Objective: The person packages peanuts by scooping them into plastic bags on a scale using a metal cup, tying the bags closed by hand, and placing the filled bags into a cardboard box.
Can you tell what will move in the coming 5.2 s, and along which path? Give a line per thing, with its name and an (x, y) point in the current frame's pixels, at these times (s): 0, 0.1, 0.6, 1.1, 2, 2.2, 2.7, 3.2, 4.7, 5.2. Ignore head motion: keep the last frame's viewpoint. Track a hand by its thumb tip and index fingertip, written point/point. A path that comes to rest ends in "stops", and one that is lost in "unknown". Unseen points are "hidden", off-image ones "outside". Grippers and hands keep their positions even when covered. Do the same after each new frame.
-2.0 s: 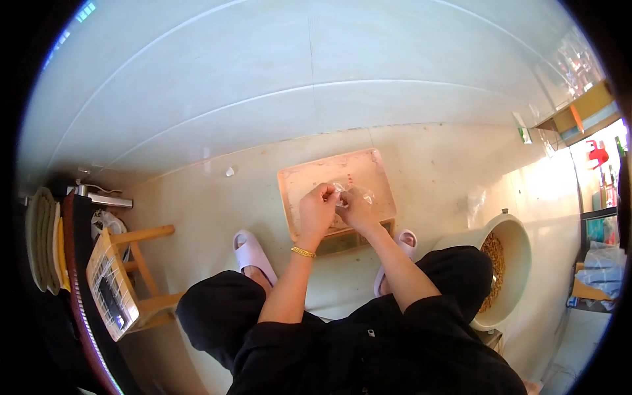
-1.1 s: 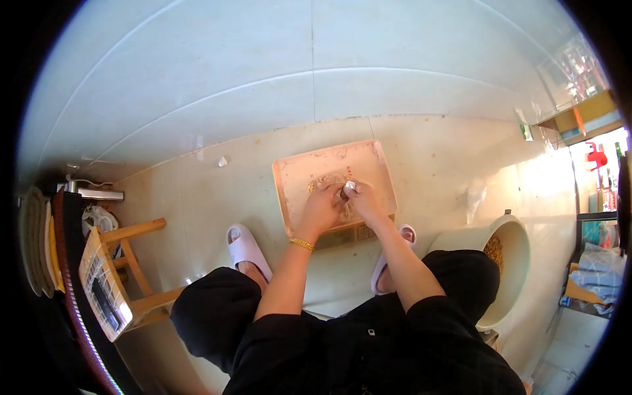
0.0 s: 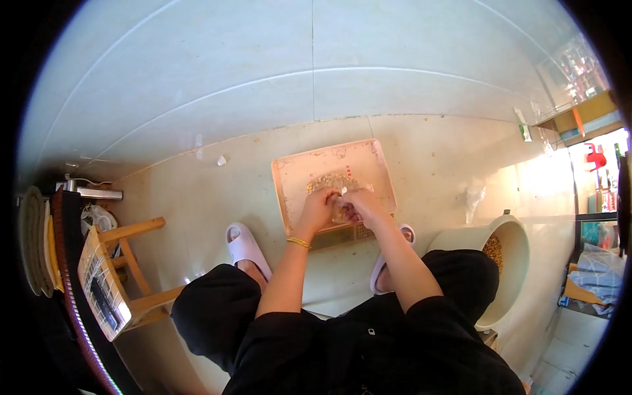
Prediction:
knotted clear bag of peanuts: (337, 193) (337, 192) (333, 196) (343, 193) (390, 168) (412, 170) (328, 210) (233, 217) (156, 216) (174, 178)
cardboard box with open flaps and blue print: (488, 339) (488, 339) (488, 339) (480, 349) (464, 366) (467, 366) (479, 359) (585, 316) (170, 177) (170, 177)
left hand: (336, 197)/(337, 194) (335, 198)/(337, 194) (314, 194)/(315, 191) (342, 206)/(345, 187) (367, 158)/(365, 152) (393, 134)/(389, 129) (300, 187)/(300, 179) (194, 200)/(194, 191) (126, 213)/(124, 204) (162, 191)/(158, 187)
right hand: (342, 200)/(344, 203) (338, 200)/(341, 201) (342, 202)/(342, 190) (412, 184)/(408, 159) (489, 348)/(489, 356) (464, 351)/(459, 357) (501, 370)/(502, 370) (595, 320)/(600, 311) (303, 250)/(301, 239) (378, 235)/(374, 229)

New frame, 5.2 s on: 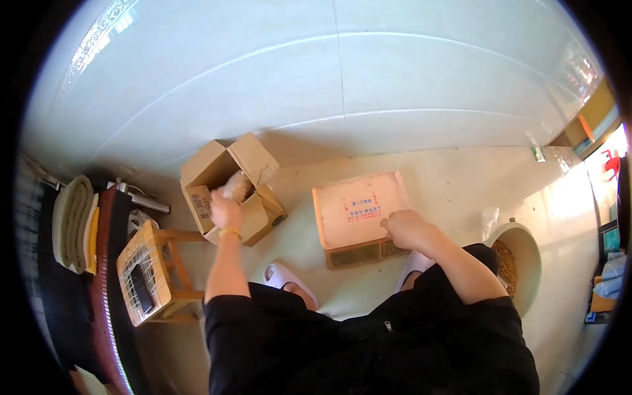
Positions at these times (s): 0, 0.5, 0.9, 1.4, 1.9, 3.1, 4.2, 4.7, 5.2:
knotted clear bag of peanuts: (236, 188) (254, 204) (258, 207) (283, 186) (263, 188) (266, 197) stops
cardboard box with open flaps and blue print: (230, 190) (230, 190) (229, 197) (256, 174) (258, 181) stops
left hand: (225, 196)/(221, 193) (247, 220)/(244, 215) (250, 226)/(247, 220) (267, 196)/(267, 191) (242, 187)/(241, 184) (244, 180)/(238, 178) (333, 247)/(328, 242) (327, 255)/(322, 248) unknown
right hand: (393, 233)/(391, 230) (368, 231)/(370, 229) (268, 210)/(280, 213) (295, 193)/(302, 204) (377, 255)/(378, 246) (372, 236)/(369, 228) (410, 208)/(406, 198) (433, 307)/(423, 296) unknown

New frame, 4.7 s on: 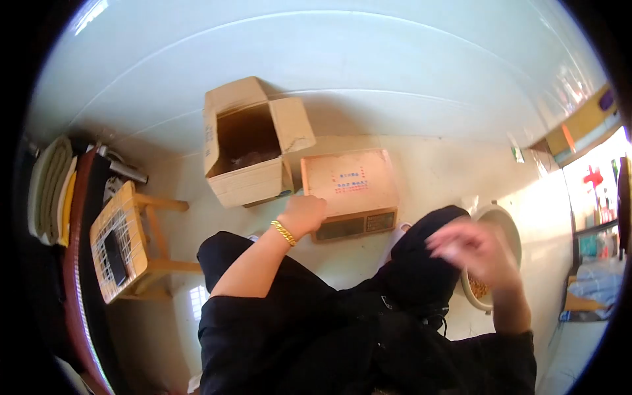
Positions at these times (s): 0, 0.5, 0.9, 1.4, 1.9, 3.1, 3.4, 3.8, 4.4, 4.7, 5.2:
shallow cardboard box of plastic bags: hidden hidden hidden hidden hidden hidden (229, 348) (207, 304) (188, 297) stops
empty clear plastic bag: hidden hidden hidden hidden hidden hidden (211, 357) (211, 357) (200, 307) (204, 314) (154, 218)

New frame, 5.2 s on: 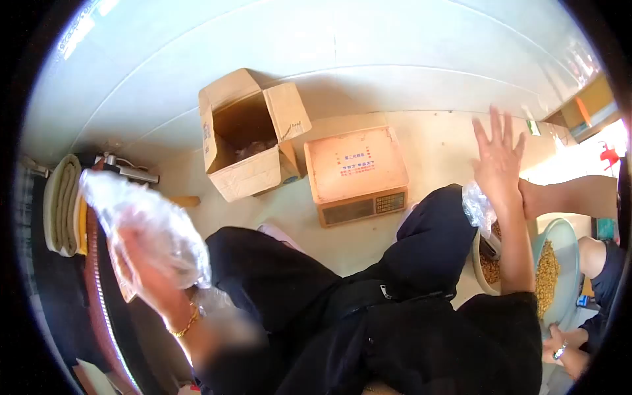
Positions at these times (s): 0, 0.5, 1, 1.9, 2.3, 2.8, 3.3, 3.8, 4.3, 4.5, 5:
empty clear plastic bag: (148, 225) (272, 169) (287, 190) (212, 308) (220, 310) hidden hidden hidden hidden hidden hidden
crumpled clear plastic bag: (478, 207) (460, 248) (353, 188) (348, 189) (350, 177) (355, 176) (374, 146) (345, 153) (343, 148) (353, 130) (334, 157)
left hand: (123, 234)/(130, 217) (248, 132)/(264, 127) (276, 170)/(285, 164) (241, 323)/(238, 317) (224, 307)/(219, 297) (338, 175)/(335, 157) (317, 170)/(311, 167) (334, 166)/(334, 163) (339, 167)/(336, 161) (312, 152)/(312, 148) (279, 131)/(289, 130)
right hand: (479, 155)/(481, 127) (460, 209)/(463, 203) (343, 140)/(339, 155) (347, 139)/(340, 153) (361, 133)/(350, 145) (366, 131)/(357, 141) (396, 130)/(391, 125) (364, 144)/(366, 158) (363, 135)/(357, 153) (379, 134)/(383, 138) (371, 148)/(360, 138)

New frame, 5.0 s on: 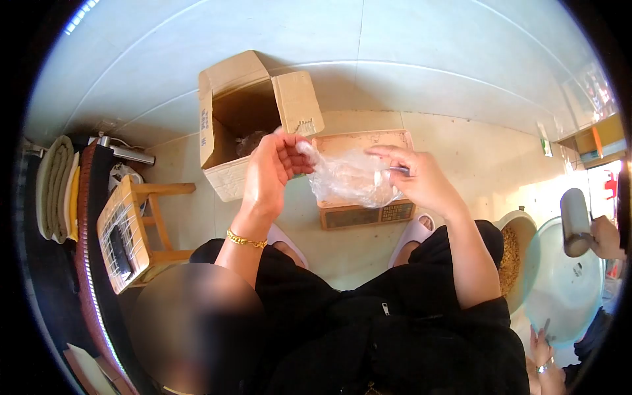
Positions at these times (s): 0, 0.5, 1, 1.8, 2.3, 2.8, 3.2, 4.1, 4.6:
metal cup: (576, 223) (576, 223) (576, 223) (576, 223) (576, 223) (576, 223) (514, 266) (512, 262) (522, 261)
crumpled clear plastic bag: (352, 178) (374, 97) (366, 183) (373, 191) (358, 189) (364, 215) (357, 211) (354, 193) (334, 196)
left hand: (288, 138)/(300, 137) (302, 163)/(314, 157) (328, 174)/(338, 149) (338, 175)/(344, 151) (329, 162)/(339, 143) (340, 163)/(343, 144) (341, 166)/(343, 147) (340, 169)/(341, 151) (358, 196)/(363, 178)
right hand: (395, 169)/(384, 155) (430, 150)/(428, 121) (414, 182)/(407, 175) (377, 207)/(375, 184) (367, 210)/(361, 200) (537, 223)/(538, 212) (520, 267)/(524, 261) (525, 260)/(522, 265) (513, 270)/(518, 270)

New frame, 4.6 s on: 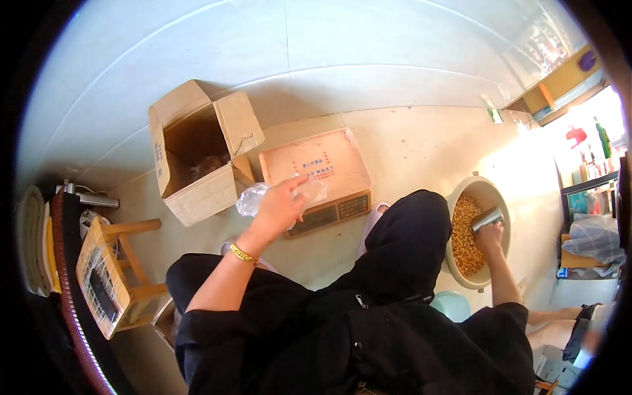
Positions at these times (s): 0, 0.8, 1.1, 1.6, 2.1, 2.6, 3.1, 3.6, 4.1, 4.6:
metal cup: (487, 220) (470, 233) (470, 231) (495, 223) (411, 140) (311, 194) (325, 164) stops
crumpled clear plastic bag: (281, 197) (291, 201) (289, 203) (316, 205) (316, 192) (278, 199) (312, 173) stops
left hand: (303, 193)/(305, 176) (316, 192)/(316, 177) (302, 191)/(304, 175) (298, 177)/(298, 165) (282, 152)/(294, 146) (293, 171)/(304, 166) (300, 169)/(311, 174) (294, 173)/(297, 173) (301, 172)/(303, 172) (300, 172)/(300, 169)
right hand: (482, 232)/(488, 232) (459, 240)/(464, 244) (477, 238)/(477, 245) (507, 238)/(500, 243) (455, 159)/(444, 174) (312, 177)/(317, 187) (329, 172)/(331, 170) (326, 177)/(327, 177) (324, 179)/(327, 179) (326, 176)/(329, 172)

